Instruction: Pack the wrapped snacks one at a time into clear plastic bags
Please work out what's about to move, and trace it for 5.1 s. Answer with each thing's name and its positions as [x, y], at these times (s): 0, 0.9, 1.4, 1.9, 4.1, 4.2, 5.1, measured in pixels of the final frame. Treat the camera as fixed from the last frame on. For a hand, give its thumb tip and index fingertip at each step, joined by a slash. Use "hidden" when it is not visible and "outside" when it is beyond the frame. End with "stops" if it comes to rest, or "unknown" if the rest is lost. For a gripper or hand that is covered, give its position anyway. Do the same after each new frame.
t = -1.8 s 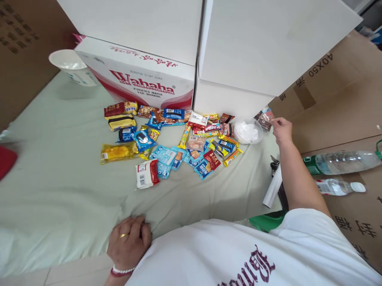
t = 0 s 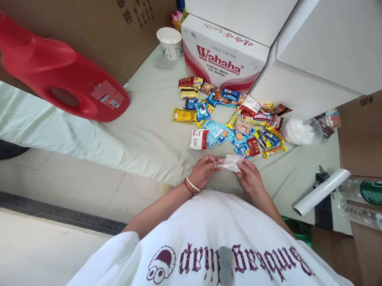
clear plastic bag: [229, 163] [221, 166] [225, 167] [219, 163] [220, 166] [215, 168] [227, 174]
left hand: [220, 165]/[214, 165] [214, 158]/[210, 158] [216, 158]/[221, 160] [211, 156]/[216, 153] [184, 162]/[184, 165] [187, 169]/[181, 168] [208, 185]/[210, 162]
right hand: [238, 163]/[239, 163] [230, 171]/[231, 172] [231, 159]/[228, 155] [217, 164]/[222, 159] [264, 148]/[265, 142] [248, 161]/[245, 155] [257, 159]/[251, 154]

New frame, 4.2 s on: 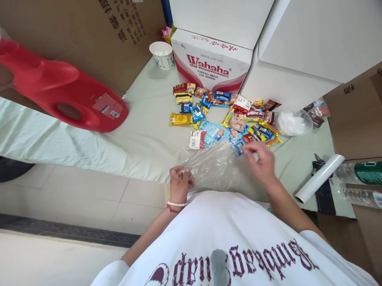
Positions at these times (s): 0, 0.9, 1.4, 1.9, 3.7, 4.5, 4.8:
clear plastic bag: [214, 164] [226, 169] [228, 169] [218, 162] [221, 160] [222, 162] [223, 163]
small pinkish snack packet: [238, 125] [238, 125] [242, 126] [222, 168] stops
light blue snack packet: [209, 129] [209, 129] [209, 129] [209, 129] [209, 129] [207, 127] [216, 122]
left hand: [188, 169]/[181, 168] [210, 182]/[209, 160] [209, 184]/[209, 158] [206, 181]/[202, 154] [202, 156]/[201, 152] [203, 160]/[205, 155] [205, 156]/[206, 155]
right hand: [244, 154]/[241, 148] [253, 152]/[247, 148] [240, 131]/[241, 122] [224, 174]/[220, 166] unknown

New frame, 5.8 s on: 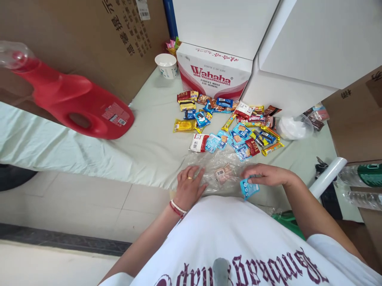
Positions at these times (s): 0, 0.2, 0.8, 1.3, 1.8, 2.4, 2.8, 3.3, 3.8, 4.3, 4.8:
clear plastic bag: [218, 169] [221, 171] [218, 172] [213, 169] [216, 166] [218, 166] [220, 168] [223, 169] [220, 168] [212, 176] [221, 174]
light blue snack packet: [249, 188] [260, 198] [226, 164] [226, 178] [224, 177] [225, 176] [225, 175] [225, 176] [223, 173] [219, 177] [219, 173]
left hand: [206, 183]/[206, 171] [209, 187]/[211, 186] [214, 184]/[212, 184] [219, 195]/[217, 196] [212, 182]/[211, 183] [208, 180]/[209, 181] [208, 185]/[211, 185] [207, 178]/[207, 180] [204, 170]/[198, 161] [202, 170]/[198, 169] [206, 173]/[205, 177]
right hand: [246, 182]/[245, 184] [261, 189]/[256, 193] [223, 158]/[223, 160] [221, 173]/[218, 174] [235, 187]/[232, 183] [239, 183]/[234, 177] [245, 182]/[246, 184] [245, 183]/[249, 181] [232, 156]/[234, 152] [222, 173]/[214, 173] [225, 184]/[214, 183]

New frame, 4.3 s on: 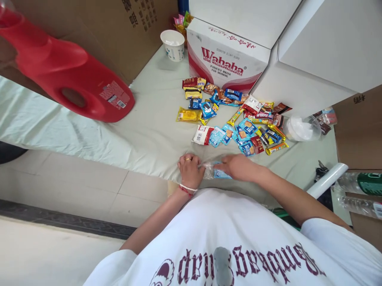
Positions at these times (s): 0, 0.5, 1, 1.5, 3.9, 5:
clear plastic bag: [214, 170] [225, 170] [237, 169] [222, 166] [331, 118] [338, 127]
light blue snack packet: [221, 172] [221, 168] [229, 168] [218, 166] hidden hidden
clear plastic bag: hidden hidden hidden hidden [313, 130] [231, 161]
left hand: [204, 164]/[200, 162] [209, 167]/[208, 171] [226, 170]/[229, 172] [221, 168]/[216, 159] [194, 169]/[195, 167] [241, 163]/[238, 158]
right hand: [225, 169]/[217, 168] [227, 179]/[215, 177] [247, 168]/[247, 164] [227, 165]/[222, 164] [331, 131]/[328, 131] unknown

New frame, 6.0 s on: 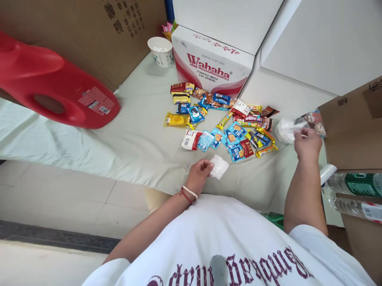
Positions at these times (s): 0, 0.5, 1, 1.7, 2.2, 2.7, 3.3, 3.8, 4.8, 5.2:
clear plastic bag: [218, 167] [218, 170] [218, 165] [222, 171] [215, 167] [218, 172] [225, 170] [217, 167] [208, 169] [210, 167]
folded clear plastic bag: [297, 128] [269, 135] stops
left hand: [216, 164]/[212, 168] [222, 168]/[220, 168] [222, 168]/[219, 167] [222, 178]/[219, 162] [209, 166]/[206, 166] [205, 168]/[203, 170] [217, 163]/[214, 167] [199, 153]/[193, 158] [174, 159]/[182, 170] [171, 157]/[186, 176]
right hand: [299, 130]/[302, 130] [220, 168]/[219, 166] [221, 172]/[222, 169] [230, 169]/[232, 170] [234, 169]/[231, 166] [236, 159]/[236, 162] [242, 159]/[241, 163] [233, 166]/[234, 169] [229, 172]/[229, 171] [228, 177]/[230, 176]

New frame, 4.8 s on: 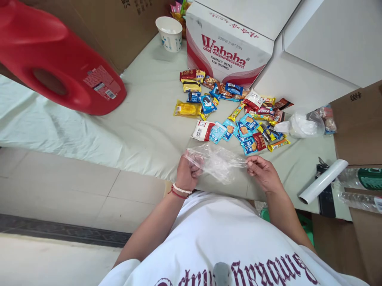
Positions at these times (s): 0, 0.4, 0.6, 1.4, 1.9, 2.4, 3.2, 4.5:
clear plastic bag: [216, 162] [217, 159] [218, 163] [225, 162] [228, 169] [229, 171] [226, 170] [229, 157]
white and red snack packet: [204, 131] [204, 131] [204, 131] [204, 131] [204, 131] [204, 131] [202, 120] [228, 159]
left hand: [189, 148]/[197, 160] [188, 146]/[203, 167] [201, 156]/[210, 177] [205, 150]/[199, 132] [207, 141]/[199, 132] [211, 172]/[214, 160] [210, 177]/[213, 160] [202, 152]/[199, 157]
right hand: [248, 163]/[246, 162] [244, 168]/[244, 168] [234, 169]/[233, 152] [247, 156]/[249, 160] [258, 160]/[257, 162] [250, 176]/[248, 163] [209, 121]/[197, 115] [253, 154]/[250, 157]

